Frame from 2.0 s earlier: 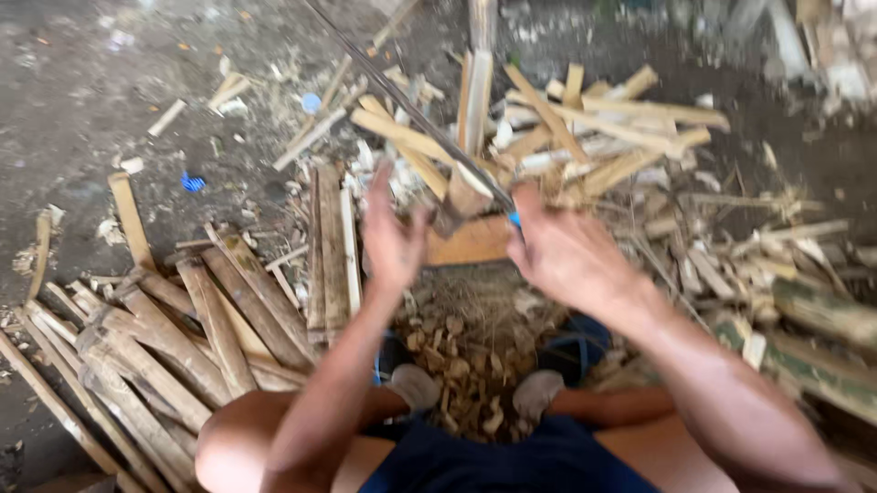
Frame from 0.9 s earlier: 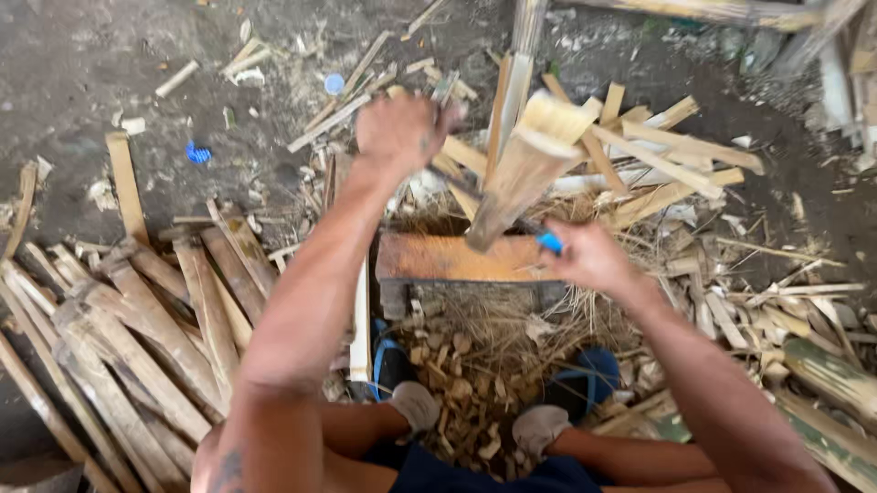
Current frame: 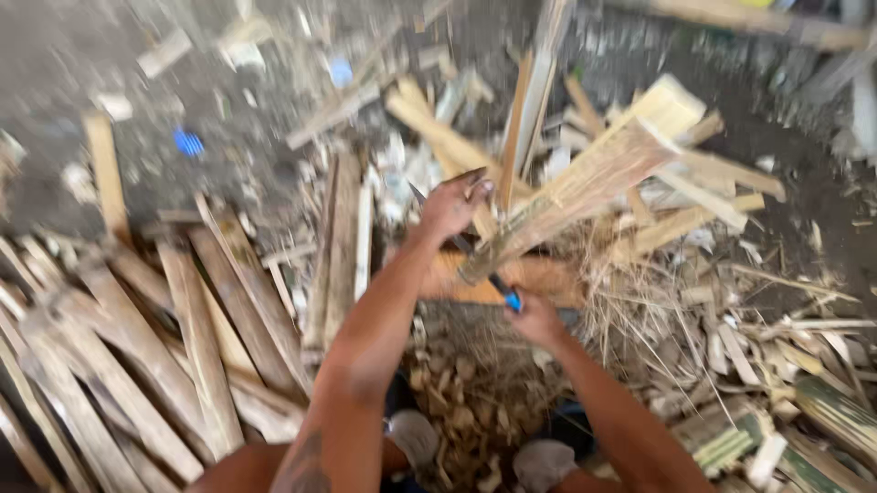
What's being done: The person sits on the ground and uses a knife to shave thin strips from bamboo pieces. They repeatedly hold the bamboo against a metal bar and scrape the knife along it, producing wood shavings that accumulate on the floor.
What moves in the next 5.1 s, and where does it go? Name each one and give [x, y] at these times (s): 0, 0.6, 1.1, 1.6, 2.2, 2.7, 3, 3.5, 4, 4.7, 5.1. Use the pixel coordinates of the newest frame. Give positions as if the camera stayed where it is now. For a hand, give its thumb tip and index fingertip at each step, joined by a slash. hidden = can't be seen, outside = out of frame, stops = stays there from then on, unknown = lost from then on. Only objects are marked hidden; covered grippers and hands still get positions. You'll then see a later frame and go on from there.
long knife with blue handle: [473, 255] [457, 257] [492, 245] [463, 231] [474, 240] [472, 246] [491, 278] [520, 264] [520, 223] [477, 248] [496, 256]
bamboo slat with brown skin: [575, 194] [391, 190] [489, 178] [429, 201] [451, 199] [453, 227] [450, 225] [494, 246] [514, 277] [503, 269] [486, 253]
left hand: [493, 179]/[487, 163] [313, 123]/[312, 113] [494, 131]/[467, 80] [387, 139]/[374, 89] [436, 162]/[446, 147] [436, 167]/[434, 162] [413, 159]/[402, 146] [492, 202]/[468, 189] [538, 252]/[520, 239] [493, 243]/[475, 239] [457, 207]/[443, 193]
right hand: [498, 300]/[499, 288] [451, 306]/[455, 306] [496, 272]/[497, 260] [468, 289]/[473, 293] [476, 282]/[483, 273] [485, 296]/[496, 285] [503, 329]/[510, 317] [539, 311]/[544, 322] [584, 392]/[537, 374] [513, 357]/[502, 365] [506, 290]/[498, 301]

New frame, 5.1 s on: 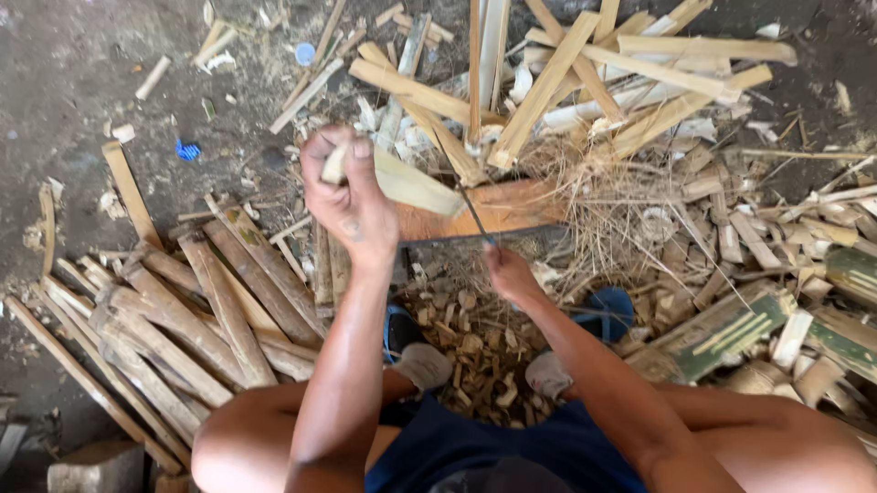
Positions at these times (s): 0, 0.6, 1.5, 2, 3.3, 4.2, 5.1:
long knife with blue handle: [470, 208] [464, 226] [409, 154] [439, 199] [471, 204] [449, 208] [487, 219]
bamboo slat with brown skin: [397, 181] [387, 178] [398, 177] [395, 191] [417, 168] [372, 202] [381, 211]
left hand: [357, 141]/[346, 133] [352, 160]/[350, 121] [389, 137]/[369, 135] [375, 146]/[363, 147] [402, 146]/[393, 121] [319, 183]/[343, 170] [319, 191]/[354, 186]
right hand: [482, 238]/[482, 252] [484, 256]/[485, 279] [449, 244]/[442, 257] [478, 252]/[478, 273] [492, 272]/[496, 271] [470, 257]/[472, 269] [502, 262]/[504, 285]

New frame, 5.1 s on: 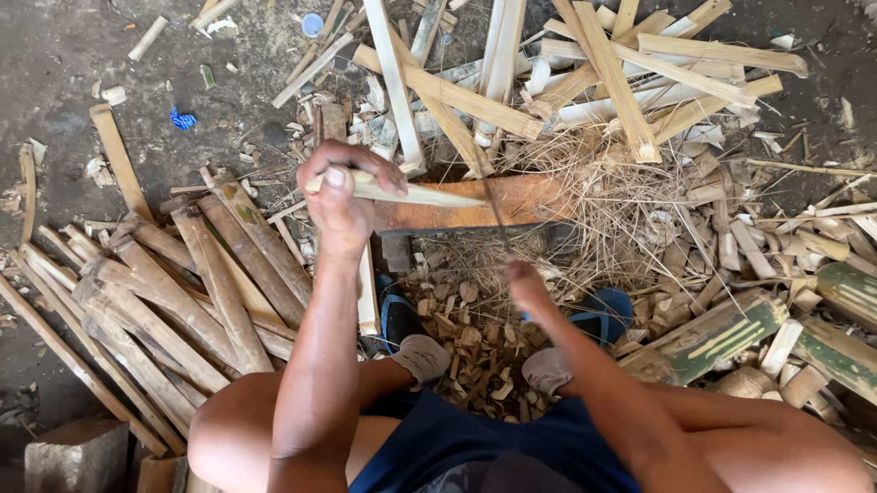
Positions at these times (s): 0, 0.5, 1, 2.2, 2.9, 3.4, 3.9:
long knife with blue handle: [493, 208] [432, 148] [436, 144] [323, 278] [324, 251] [338, 201] [505, 131]
bamboo slat with brown skin: [397, 192] [403, 144] [395, 125] [223, 266] [215, 298] stops
bamboo slat with grayish skin: [339, 223] [339, 223] [339, 223] [339, 223] [312, 196] [290, 183] [359, 124]
left hand: [344, 166]/[375, 163] [430, 134]/[370, 98] [386, 83]/[337, 72] [270, 293]/[231, 302] [339, 273]/[331, 265] [325, 241]/[316, 250] [385, 116]/[333, 94]
right hand: [506, 251]/[506, 275] [478, 258]/[468, 270] [466, 232]/[457, 248] [358, 303]/[372, 312] [358, 292]/[375, 287] [379, 267]/[389, 266] [516, 255]/[515, 253]

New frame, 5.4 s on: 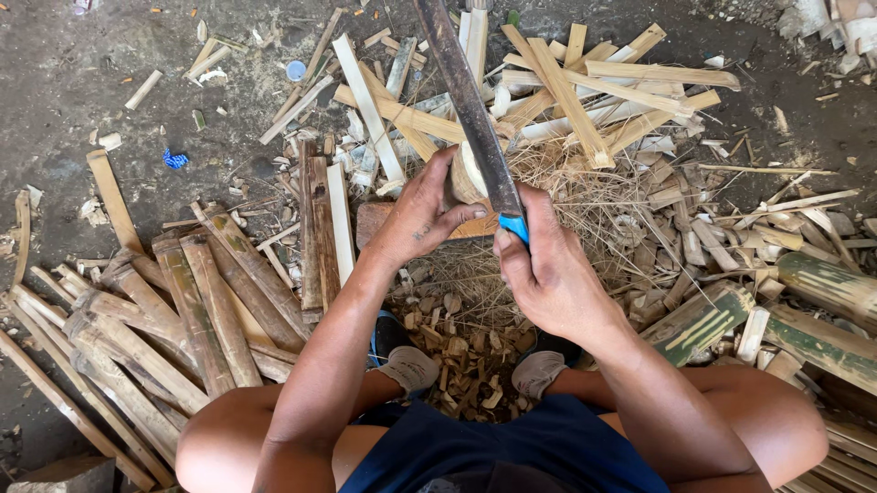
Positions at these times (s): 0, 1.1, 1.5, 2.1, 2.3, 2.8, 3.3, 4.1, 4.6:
long knife with blue handle: [470, 116] [456, 106] [455, 67] [422, 180] [425, 168] [448, 173] [449, 219] [467, 197] [451, 211]
bamboo slat with grayish skin: [469, 178] [466, 167] [454, 152] [446, 161] [454, 138] [564, 81] [381, 102] [425, 85] [352, 129]
left hand: [486, 212]/[464, 143] [477, 213]/[425, 146] outside [393, 77]/[352, 128] [378, 82]/[350, 116] [407, 109]/[389, 117] [402, 91]/[341, 61] [435, 70]/[434, 47] [335, 86]/[329, 80]
right hand: [509, 235]/[506, 193] [532, 211]/[532, 197] [539, 177]/[548, 155] [484, 217]/[476, 192] [496, 217]/[495, 201] [509, 239]/[506, 223] [456, 251]/[467, 240] [465, 217]/[472, 206] [453, 257]/[457, 256]

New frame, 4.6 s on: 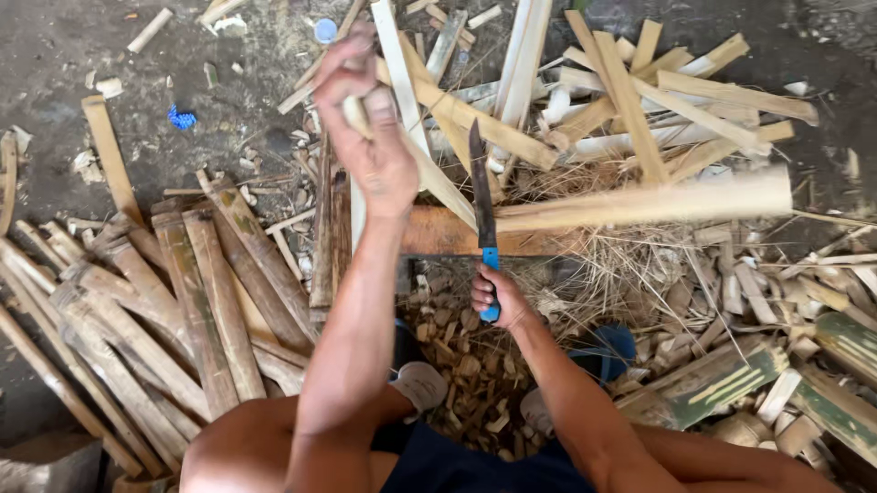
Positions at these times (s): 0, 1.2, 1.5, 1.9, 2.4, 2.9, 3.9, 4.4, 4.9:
long knife with blue handle: [484, 212] [504, 238] [503, 226] [463, 161] [483, 202] [432, 218] [482, 231] [431, 159] [485, 233]
bamboo slat with grayish skin: [418, 167] [471, 187] [436, 164] [467, 201] [455, 198] [429, 218] [453, 191] [446, 180] [427, 152]
left hand: [392, 92]/[386, 82] [465, 132]/[468, 131] [391, 107]/[371, 77] [480, 173]/[456, 156] [448, 162]/[434, 157] [388, 168]/[380, 163] [453, 150]/[430, 133] [423, 134]/[400, 139] [422, 116]/[350, 93]
right hand: [481, 265]/[484, 262] [507, 270]/[510, 271] [516, 286]/[524, 276] [526, 297]/[502, 282] [502, 272]/[498, 278] [474, 290]/[468, 283] [494, 266]/[493, 283] [477, 258]/[465, 261] [491, 271]/[490, 289]

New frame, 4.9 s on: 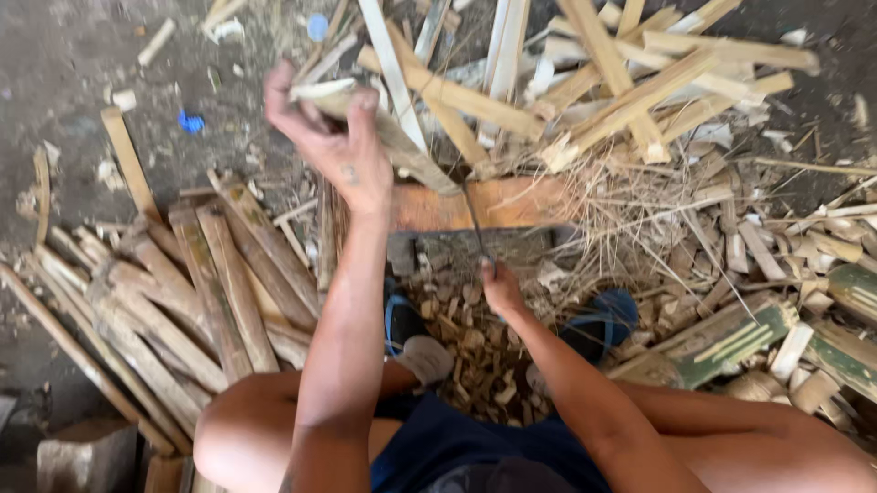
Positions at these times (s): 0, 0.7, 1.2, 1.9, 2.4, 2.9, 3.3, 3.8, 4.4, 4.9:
long knife with blue handle: [474, 222] [603, 202] [457, 171] [491, 216] [492, 211] [446, 163] [434, 144] [487, 204] [324, 266] [310, 268]
bamboo slat with grayish skin: [388, 140] [481, 122] [414, 163] [400, 183] [392, 190] [400, 143] [403, 151] [367, 145] [255, 264] [252, 281]
left hand: [378, 106]/[311, 92] [472, 140]/[460, 132] [377, 128]/[381, 121] [320, 132]/[346, 128] [316, 153]/[342, 138] [420, 132]/[372, 102] [402, 107]/[341, 93] [428, 162]/[402, 144] [285, 283]/[255, 286] [306, 291]/[300, 279]
right hand: [482, 258]/[485, 277] [593, 248]/[578, 261] [495, 267]/[486, 274] [505, 264]/[506, 284] [505, 262]/[504, 264] [483, 259]/[479, 272] [476, 248]/[475, 267] [505, 256]/[502, 275] [372, 299]/[385, 314] [351, 307]/[370, 313]

